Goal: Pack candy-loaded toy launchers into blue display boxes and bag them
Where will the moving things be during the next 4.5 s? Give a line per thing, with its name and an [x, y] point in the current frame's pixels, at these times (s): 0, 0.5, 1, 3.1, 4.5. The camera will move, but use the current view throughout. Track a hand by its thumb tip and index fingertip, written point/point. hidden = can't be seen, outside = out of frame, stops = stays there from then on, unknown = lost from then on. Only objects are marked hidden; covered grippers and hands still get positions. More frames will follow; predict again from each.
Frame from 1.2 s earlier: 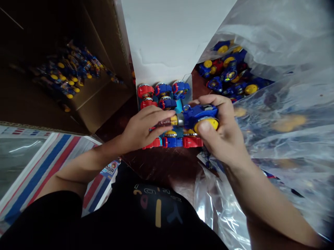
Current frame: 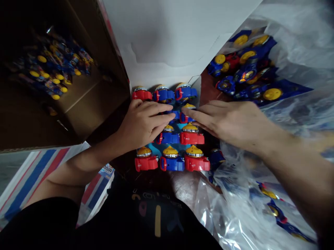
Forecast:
blue display box filled with launchers: [168, 125] [168, 125] [175, 132] [156, 180] [156, 180]
translucent bag of wrapped toy parts: [292, 146] [292, 146] [292, 146] outside hidden
left hand: [167, 120]/[176, 118] [174, 145]/[180, 139] [94, 75]/[140, 92] unknown
right hand: [200, 118]/[188, 112] [197, 123]/[189, 114] outside/[234, 62] outside unknown

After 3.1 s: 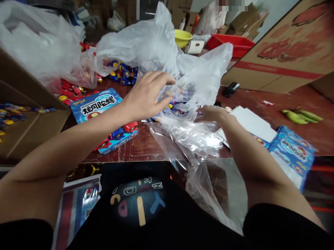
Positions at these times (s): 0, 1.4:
clear plastic packaging bag: [188, 139] [145, 67]
left hand: [167, 100]/[172, 87] [116, 36]/[98, 32]
right hand: [188, 110]/[195, 110] outside

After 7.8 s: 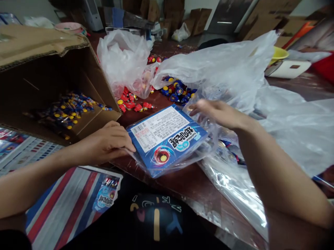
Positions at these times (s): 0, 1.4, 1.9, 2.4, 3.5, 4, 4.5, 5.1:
blue display box filled with launchers: [166, 138] hidden hidden [150, 124] [158, 125] [142, 136] [37, 229] [61, 224]
clear plastic packaging bag: [175, 144] hidden hidden [138, 123] [158, 127] [143, 139] [40, 226] [62, 225]

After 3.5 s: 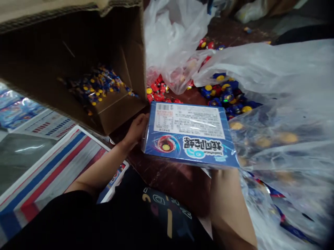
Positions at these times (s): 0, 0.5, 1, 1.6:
blue display box filled with launchers: [188, 135] [168, 149] [51, 191] [73, 179]
clear plastic packaging bag: [188, 138] [167, 151] [54, 189] [73, 181]
left hand: [151, 116]/[146, 122] [158, 169]/[145, 161] [4, 202]/outside [51, 191]/[55, 191]

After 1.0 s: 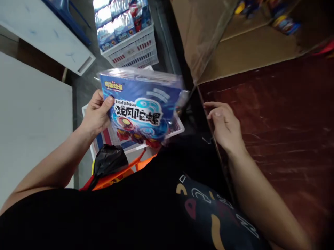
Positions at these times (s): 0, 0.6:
blue display box filled with launchers: [140, 108] [132, 112]
clear plastic packaging bag: [142, 108] [132, 113]
left hand: [115, 94]/[108, 100] [119, 111]/[120, 113]

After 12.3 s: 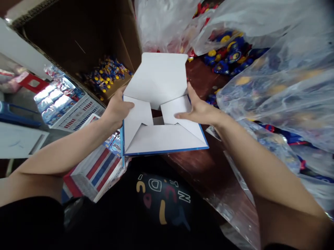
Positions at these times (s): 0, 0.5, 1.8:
empty blue and white folding display box: [161, 118] [161, 127] [166, 99]
left hand: [134, 106]/[131, 88] [115, 132]/[117, 142] unknown
right hand: [173, 120]/[183, 83] [155, 122]/[162, 111] outside/[273, 79]

